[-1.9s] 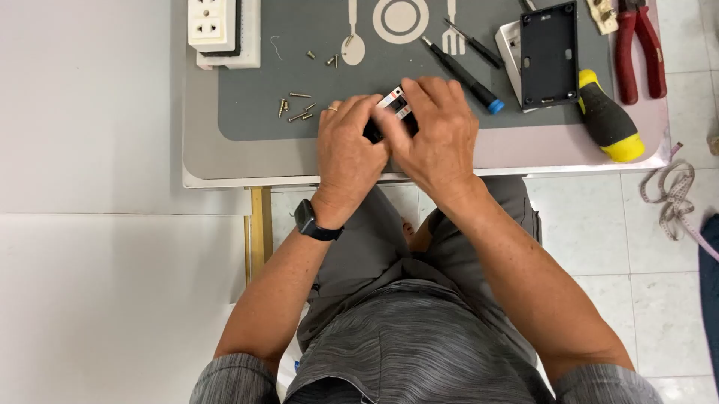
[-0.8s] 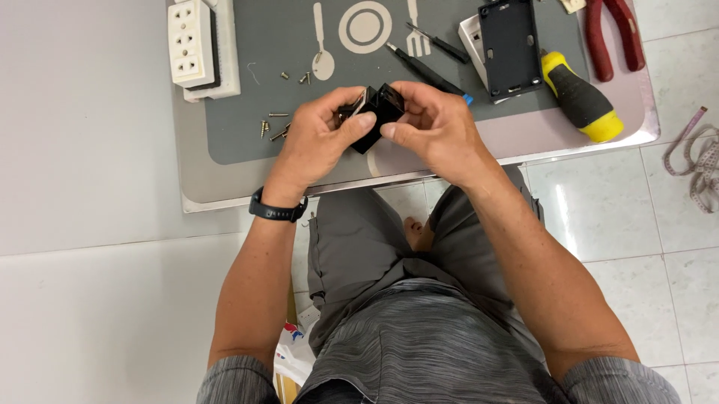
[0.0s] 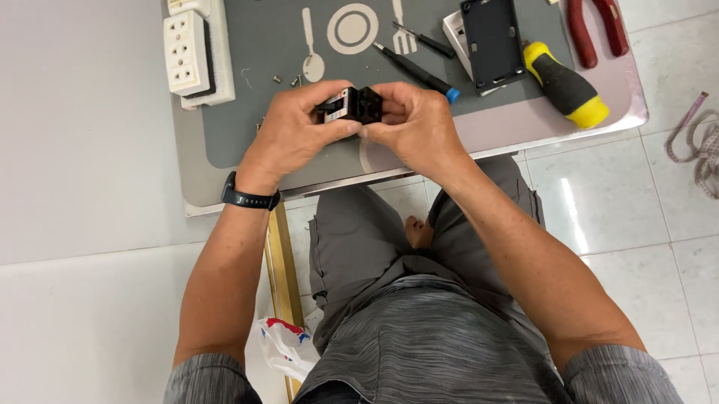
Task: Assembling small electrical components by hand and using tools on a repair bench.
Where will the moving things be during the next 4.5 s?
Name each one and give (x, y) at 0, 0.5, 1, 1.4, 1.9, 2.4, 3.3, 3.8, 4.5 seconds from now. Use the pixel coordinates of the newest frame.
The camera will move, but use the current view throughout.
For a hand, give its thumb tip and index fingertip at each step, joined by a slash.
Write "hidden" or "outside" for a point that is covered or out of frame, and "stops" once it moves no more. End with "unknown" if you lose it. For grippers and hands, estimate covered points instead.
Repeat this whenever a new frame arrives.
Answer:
black circuit breaker cover with white label: (343, 105) (340, 101) (340, 114) (333, 114) (322, 108) (329, 118) (333, 117) (336, 122) (343, 111)
black circuit breaker base with brass contacts: (370, 107) (365, 102) (356, 116) (356, 116) (344, 113) (351, 123) (356, 122) (360, 127) (363, 112)
small thin black screwdriver: (430, 43) (430, 43) (430, 43) outside (432, 53) (391, 129) (384, 132) (385, 132) (403, 113)
black screwdriver with blue cap: (419, 74) (419, 74) (394, 60) (389, 78) stops
left hand: (357, 130)/(352, 87) (351, 121)/(352, 88) (349, 136)/(352, 86) (346, 134)/(355, 104) (338, 133)/(346, 98) (342, 142)/(352, 108) (346, 141)/(355, 106) (350, 143)/(362, 117) (351, 126)/(350, 106)
right hand: (361, 136)/(363, 94) (366, 126)/(376, 69) (425, 71)/(419, 76) (421, 36)/(419, 39) (405, 81)/(400, 79) (389, 122)/(377, 114) (391, 125)/(376, 125) (396, 121)/(378, 126) (409, 111)/(399, 106)

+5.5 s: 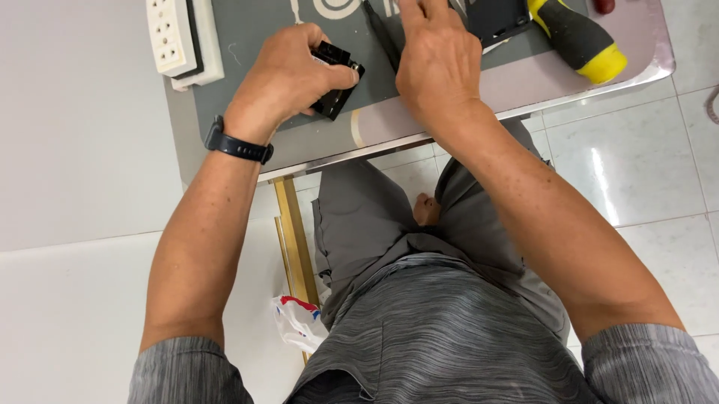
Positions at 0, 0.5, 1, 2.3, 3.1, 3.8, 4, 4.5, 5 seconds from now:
black circuit breaker cover with white label: (329, 58) (321, 62) (296, 79) hidden (243, 24) stops
black circuit breaker base with brass contacts: (339, 94) (340, 94) (345, 89) (344, 90) (344, 78) (349, 85) (348, 85) (351, 82) (355, 81)
left hand: (351, 77)/(327, 69) (344, 77)/(332, 74) (314, 87)/(312, 62) unknown
right hand: (434, 51)/outside (376, 85)/(354, 43) (363, 99)/(334, 48) (375, 102)/(339, 42) (394, 64)/(379, 41) (366, 61)/(366, 75) (365, 61)/(365, 74) (374, 62)/(371, 61) (369, 68)/(369, 60)

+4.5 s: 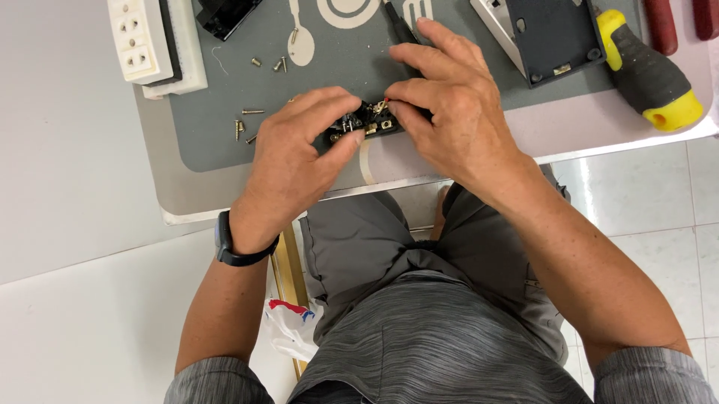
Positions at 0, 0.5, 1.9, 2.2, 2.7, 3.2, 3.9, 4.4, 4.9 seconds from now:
black circuit breaker base with brass contacts: (364, 123) (368, 120) (363, 124) (360, 126) (354, 132) (343, 133) (347, 124) (362, 118) (362, 120)
small black plastic toggle lever: (349, 119) (353, 110) (353, 58) stops
left hand: (358, 131)/(359, 101) (368, 110)/(367, 91) (337, 127)/(343, 108) (333, 127)/(340, 113) (327, 135)/(338, 104) (334, 150)/(335, 117) (335, 141)/(329, 84) (332, 115)/(340, 101) (334, 113)/(340, 106)
right hand: (390, 95)/(387, 94) (384, 103)/(384, 93) (386, 99)/(380, 95) (385, 100)/(379, 93) (377, 139)/(354, 87) (354, 124)/(340, 104) (371, 136)/(360, 88) (388, 119)/(383, 78) (392, 123)/(383, 68)

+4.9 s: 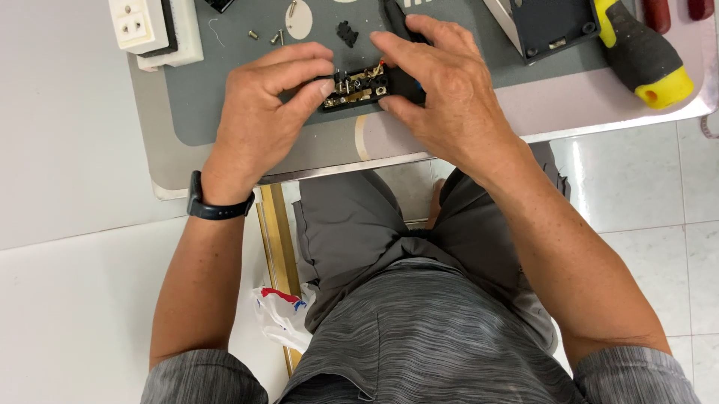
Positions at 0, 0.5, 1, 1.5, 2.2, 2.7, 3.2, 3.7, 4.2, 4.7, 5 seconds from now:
black circuit breaker base with brass contacts: (356, 88) (354, 89) (350, 90) (349, 90) (351, 91) (350, 96) (345, 101) (348, 103) (349, 93) (345, 87) (332, 99)
left hand: (328, 80)/(335, 74) (331, 80)/(336, 82) (326, 74)/(331, 75) (327, 74)/(325, 76) (336, 81)/(337, 77) (341, 80)/(328, 96) (329, 82)/(325, 90) (334, 116)/(340, 61) (337, 101)/(325, 46) (327, 88)/(333, 77) (324, 91)/(329, 87)
right hand: (386, 97)/(379, 36) (387, 98)/(378, 35) (387, 100)/(378, 35) (387, 103)/(377, 35) (386, 103)/(378, 35) (388, 104)/(383, 63) (382, 104)/(374, 63) (383, 104)/(366, 54) (384, 96)/(368, 45) (387, 87)/(365, 38) (340, 66)/(372, 80)

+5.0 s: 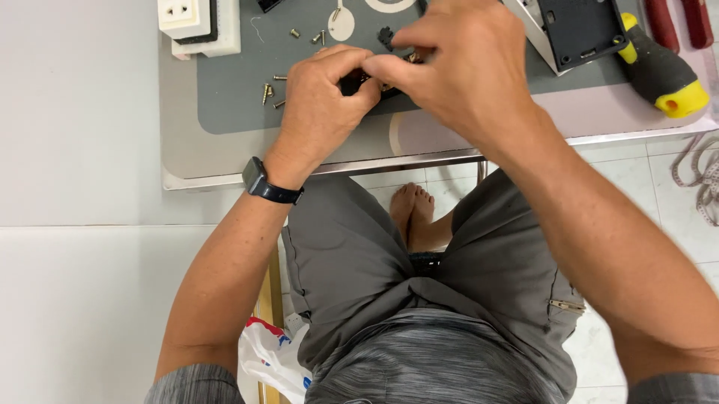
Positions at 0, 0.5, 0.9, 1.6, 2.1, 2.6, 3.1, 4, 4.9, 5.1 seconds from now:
black circuit breaker base with brass contacts: (382, 83) (384, 86) (393, 81) (392, 83) (388, 75) (392, 77) (390, 75) (394, 79) (412, 69) (404, 83)
left hand: (371, 79)/(376, 75) (370, 83)/(378, 88) (364, 84)/(357, 96) (364, 84)/(347, 96) (367, 79)/(363, 92) (365, 79)/(354, 93) (367, 79)/(356, 93) (365, 79)/(383, 64) (399, 71)/(407, 63) (395, 80)/(404, 72)
right hand: (391, 55)/(426, 65) (402, 56)/(390, 67) (382, 57)/(410, 57) (383, 64)/(403, 72) (397, 80)/(393, 74) (398, 71)/(389, 66) (405, 80)/(416, 81) (442, 92)/(439, 50) (411, 119)/(432, 59) (407, 101)/(425, 64)

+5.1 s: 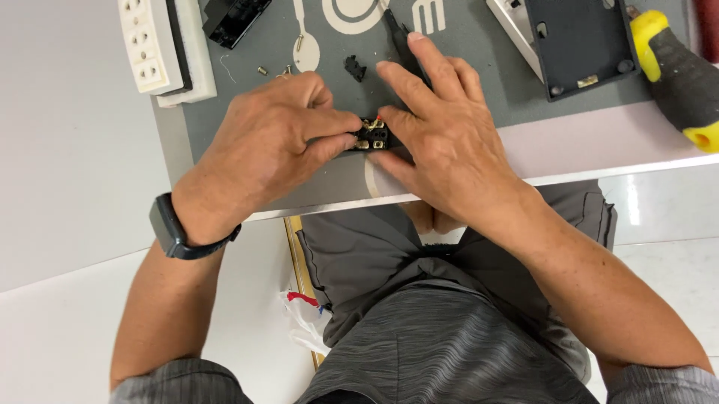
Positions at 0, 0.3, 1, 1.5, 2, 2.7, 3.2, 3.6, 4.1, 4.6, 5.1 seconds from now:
black circuit breaker base with brass contacts: (362, 136) (358, 133) (361, 140) (364, 144) (364, 143) (359, 144) (359, 151) (358, 154) (355, 161) (363, 149) (361, 149)
left hand: (349, 137)/(357, 129) (341, 159)/(345, 96) (343, 139)/(345, 138) (347, 141)/(348, 133) (348, 141)/(344, 138) (345, 142)/(344, 141) (346, 150)/(348, 131) (343, 149)/(347, 149) (343, 154)/(347, 152) (353, 154)/(356, 126) (345, 145)/(347, 141)
right hand: (371, 149)/(383, 112) (380, 145)/(384, 104) (341, 129)/(364, 106) (341, 142)/(360, 135) (351, 143)/(373, 126) (345, 130)/(385, 134) (337, 149)/(369, 147) (345, 146)/(370, 148) (330, 163)/(361, 153) (402, 145)/(387, 121) (438, 110)/(433, 94)

